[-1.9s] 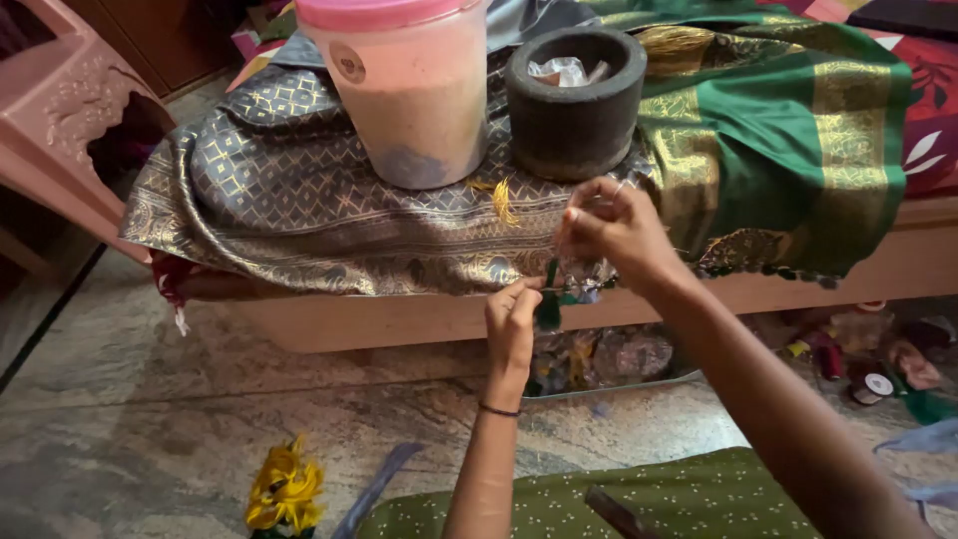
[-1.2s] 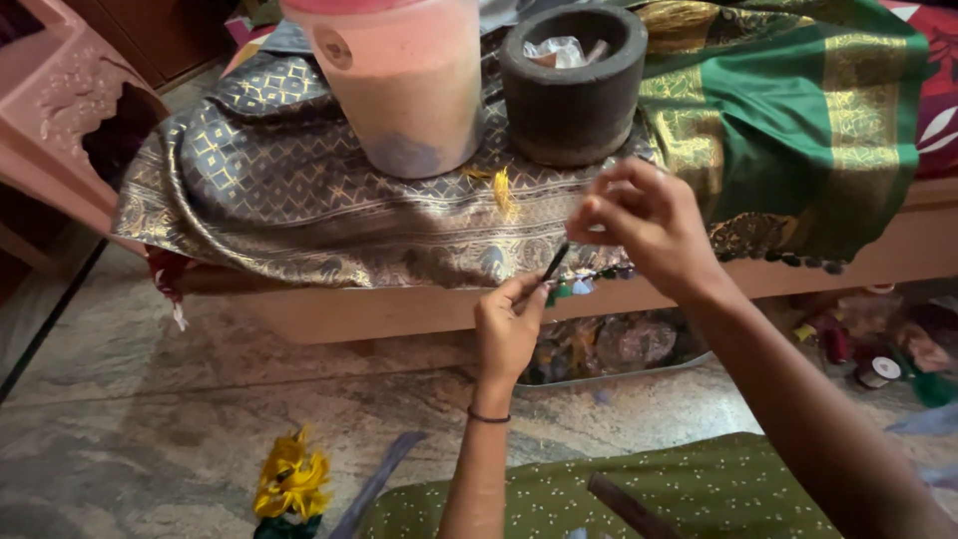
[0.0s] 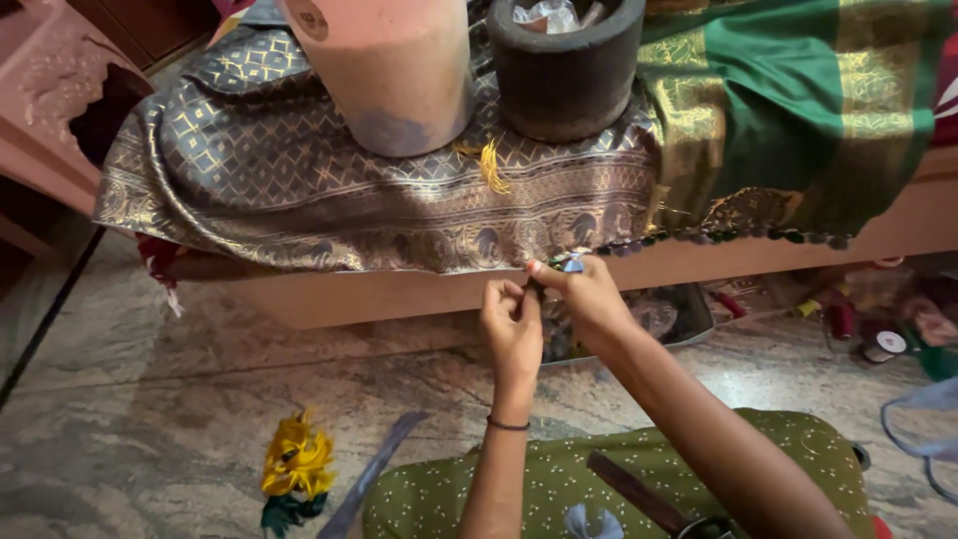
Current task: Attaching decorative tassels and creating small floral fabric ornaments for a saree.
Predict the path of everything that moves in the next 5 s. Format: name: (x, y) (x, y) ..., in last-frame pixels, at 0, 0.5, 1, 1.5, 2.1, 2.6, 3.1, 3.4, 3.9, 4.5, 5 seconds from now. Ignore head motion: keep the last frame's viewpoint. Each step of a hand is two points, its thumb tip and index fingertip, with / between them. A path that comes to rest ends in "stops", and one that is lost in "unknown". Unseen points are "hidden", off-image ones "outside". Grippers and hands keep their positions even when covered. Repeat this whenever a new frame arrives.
brown comb: (636, 493) (636, 493) (612, 480) (634, 401) (619, 278) (561, 266) (612, 289) (592, 284) (618, 353) (663, 509) (663, 509)
left hand: (533, 286)/(522, 297) (544, 266)/(553, 275) (539, 262)/(556, 270) (532, 259)/(546, 264) (529, 256)/(540, 262) (529, 256)/(541, 263) (531, 257)/(539, 259) (536, 261)/(545, 269) (538, 269)/(553, 271) (538, 291)/(533, 286) (544, 274)/(546, 291)
right hand: (532, 267)/(533, 280) (548, 287)/(537, 290) (634, 498)/(638, 472) (633, 398)/(627, 381) (611, 299)/(569, 281) (597, 278)/(560, 266) (593, 277)/(582, 267) (590, 277)/(580, 282) (603, 363)/(596, 364) (535, 265)/(530, 280) (551, 292)/(540, 296)

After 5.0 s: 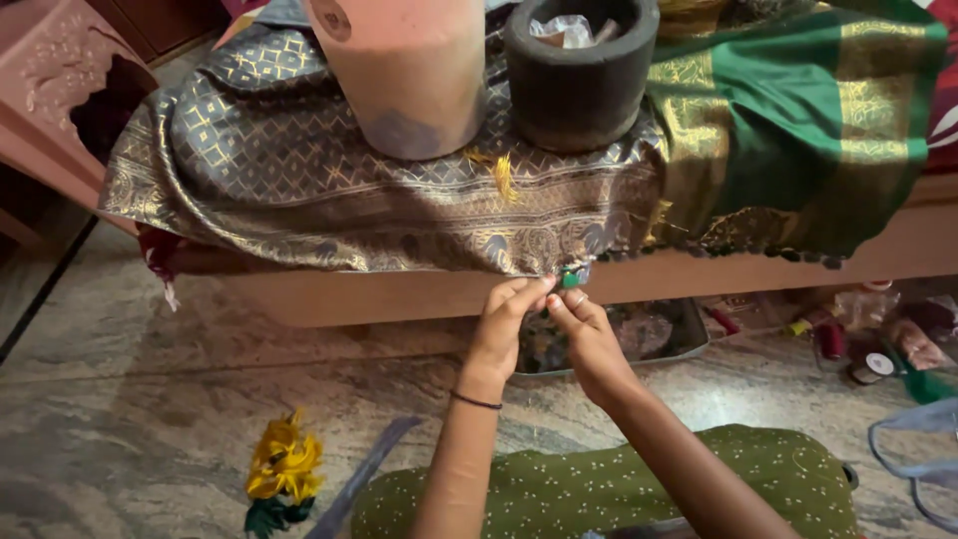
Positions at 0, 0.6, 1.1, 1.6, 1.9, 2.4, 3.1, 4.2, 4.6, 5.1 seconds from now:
green thread bundle with needle: (548, 296) (550, 288) (548, 288) (536, 285) (527, 282) (522, 280) (530, 294) (530, 288) (518, 308) (521, 289)
left hand: (545, 282)/(547, 299) (552, 282)/(553, 281) (545, 278)/(543, 279) (542, 275)/(536, 280) (525, 266)/(518, 265) (520, 263)/(516, 260) (529, 277)/(525, 276) (529, 283)/(523, 281) (516, 288)/(525, 284) (522, 293)/(521, 292)
right hand: (552, 300)/(541, 304) (590, 222)/(590, 212) (561, 205)/(565, 199) (629, 324)/(636, 314) (705, 324)/(713, 317) (823, 381)/(830, 382) unknown

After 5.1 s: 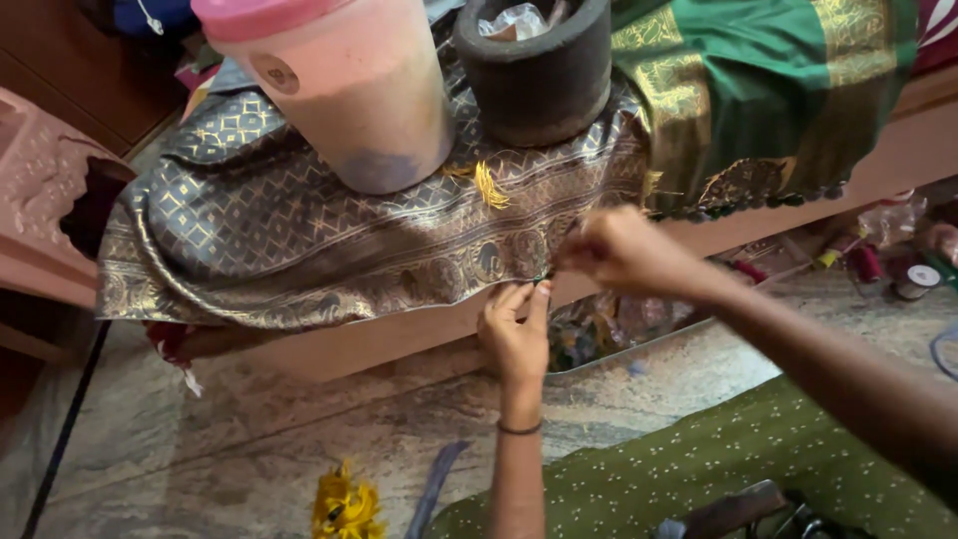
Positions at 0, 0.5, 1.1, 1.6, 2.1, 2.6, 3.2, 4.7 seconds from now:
green thread bundle with needle: (542, 284) (534, 295) (534, 288) (534, 289) (526, 304) (531, 285) (530, 306) (550, 279)
left hand: (544, 288)/(542, 287) (541, 290)/(534, 286) (536, 295)/(544, 288) (541, 293)/(547, 292) (533, 288)/(523, 285) (536, 290)/(543, 289) (533, 290)/(524, 285) (548, 282)/(541, 284)
right hand: (564, 262)/(561, 260) (503, 266)/(505, 262) (553, 296)/(542, 284) (572, 283)/(568, 283) (508, 273)/(508, 265) (547, 290)/(538, 281) (508, 276)/(507, 274) (558, 269)/(553, 272)

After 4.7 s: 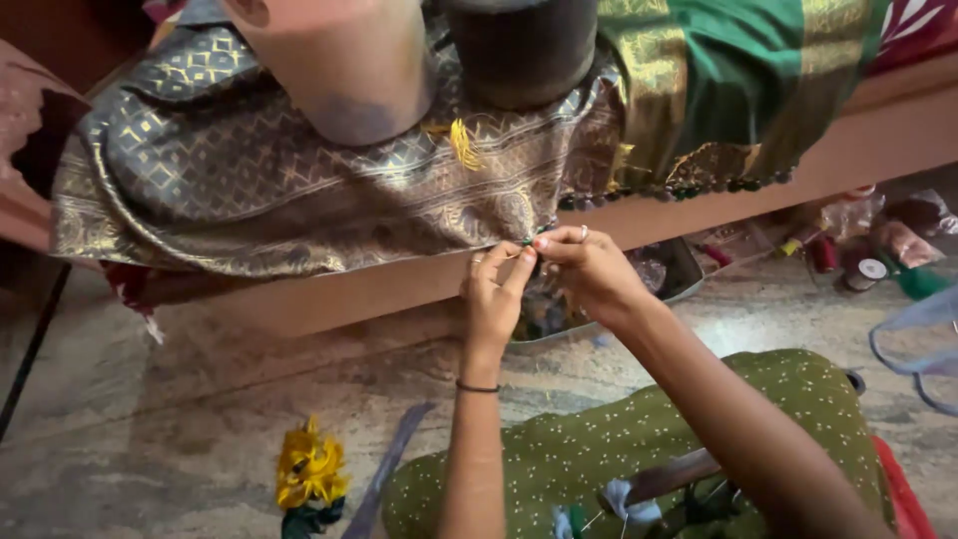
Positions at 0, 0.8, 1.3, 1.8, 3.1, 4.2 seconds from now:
green thread bundle with needle: (531, 252) (534, 256) (533, 254) (532, 252) hidden (538, 270)
left hand: (529, 254)/(523, 255) (522, 254)/(520, 251) (522, 257)/(515, 251) (516, 249)/(517, 251) (514, 250)/(505, 245) (517, 245)/(528, 271)

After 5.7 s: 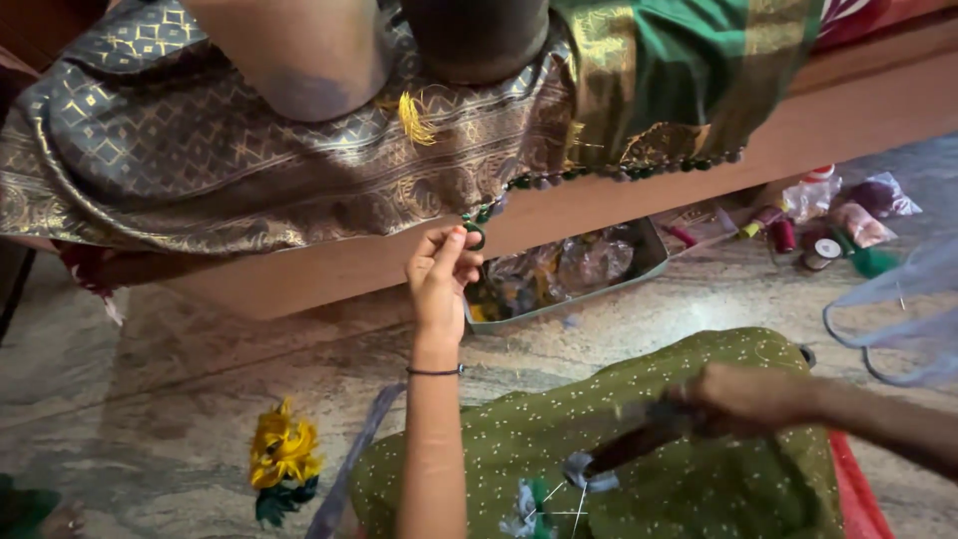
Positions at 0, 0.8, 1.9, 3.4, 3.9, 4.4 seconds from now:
green thread bundle with needle: (473, 235) (465, 228) (484, 239) (486, 234) (491, 236) (480, 260)
black-handled scissors: (674, 410) (604, 303) (666, 263) (601, 218) (604, 221) (681, 290)
left hand: (455, 236)/(459, 235) (444, 241)/(450, 242) (467, 216)/(470, 215) (488, 234)/(505, 232) (493, 231)/(507, 233) (476, 246)/(489, 243)
right hand: (700, 428)/(683, 420) (634, 328)/(654, 348) (684, 309)/(700, 298) (640, 271)/(668, 246) (647, 275)/(669, 249) (693, 336)/(706, 324)

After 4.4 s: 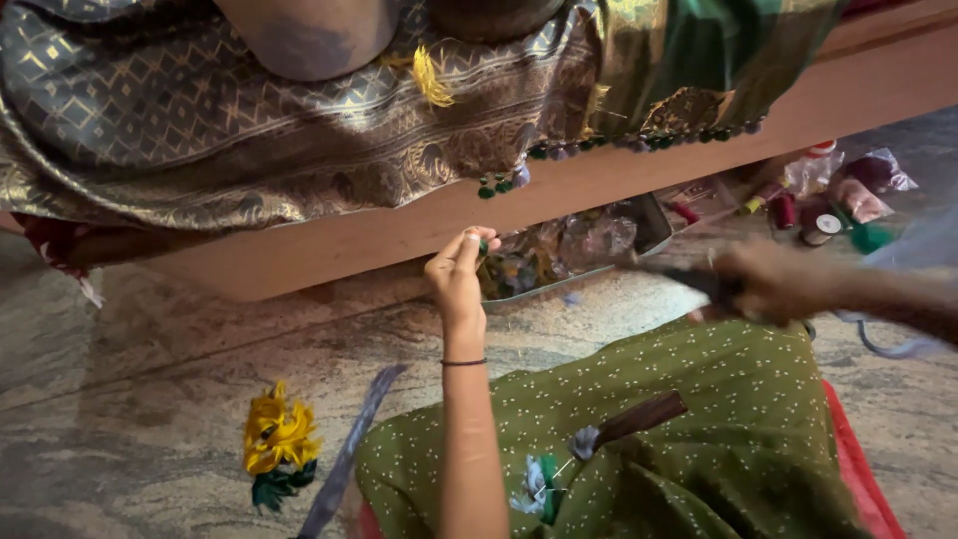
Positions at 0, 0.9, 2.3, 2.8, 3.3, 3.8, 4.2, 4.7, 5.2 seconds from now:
green thread bundle with needle: (482, 249) (495, 298) (513, 427) stops
black-handled scissors: (692, 279) (678, 456) (678, 456) (678, 456) (678, 456) hidden hidden hidden hidden
green and grey saree with gold border: (452, 84) (452, 84) (452, 84) (424, 106) (407, 105) (406, 101) (406, 106) stops
left hand: (473, 234)/(487, 231) (482, 287)/(493, 282) (472, 250)/(477, 239) (437, 211)/(441, 209) (464, 209)/(471, 212) (466, 210)/(467, 213) (468, 219)/(468, 216) (451, 224)/(456, 222) (450, 225)/(453, 218)
right hand: (695, 326)/(707, 314) (519, 334)/(519, 323) (570, 337)/(562, 332) (669, 143)/(640, 139) (716, 105)/(695, 101) (549, 192)/(537, 186) (490, 216)/(491, 205) (489, 216)/(485, 213) (490, 222)/(488, 224)

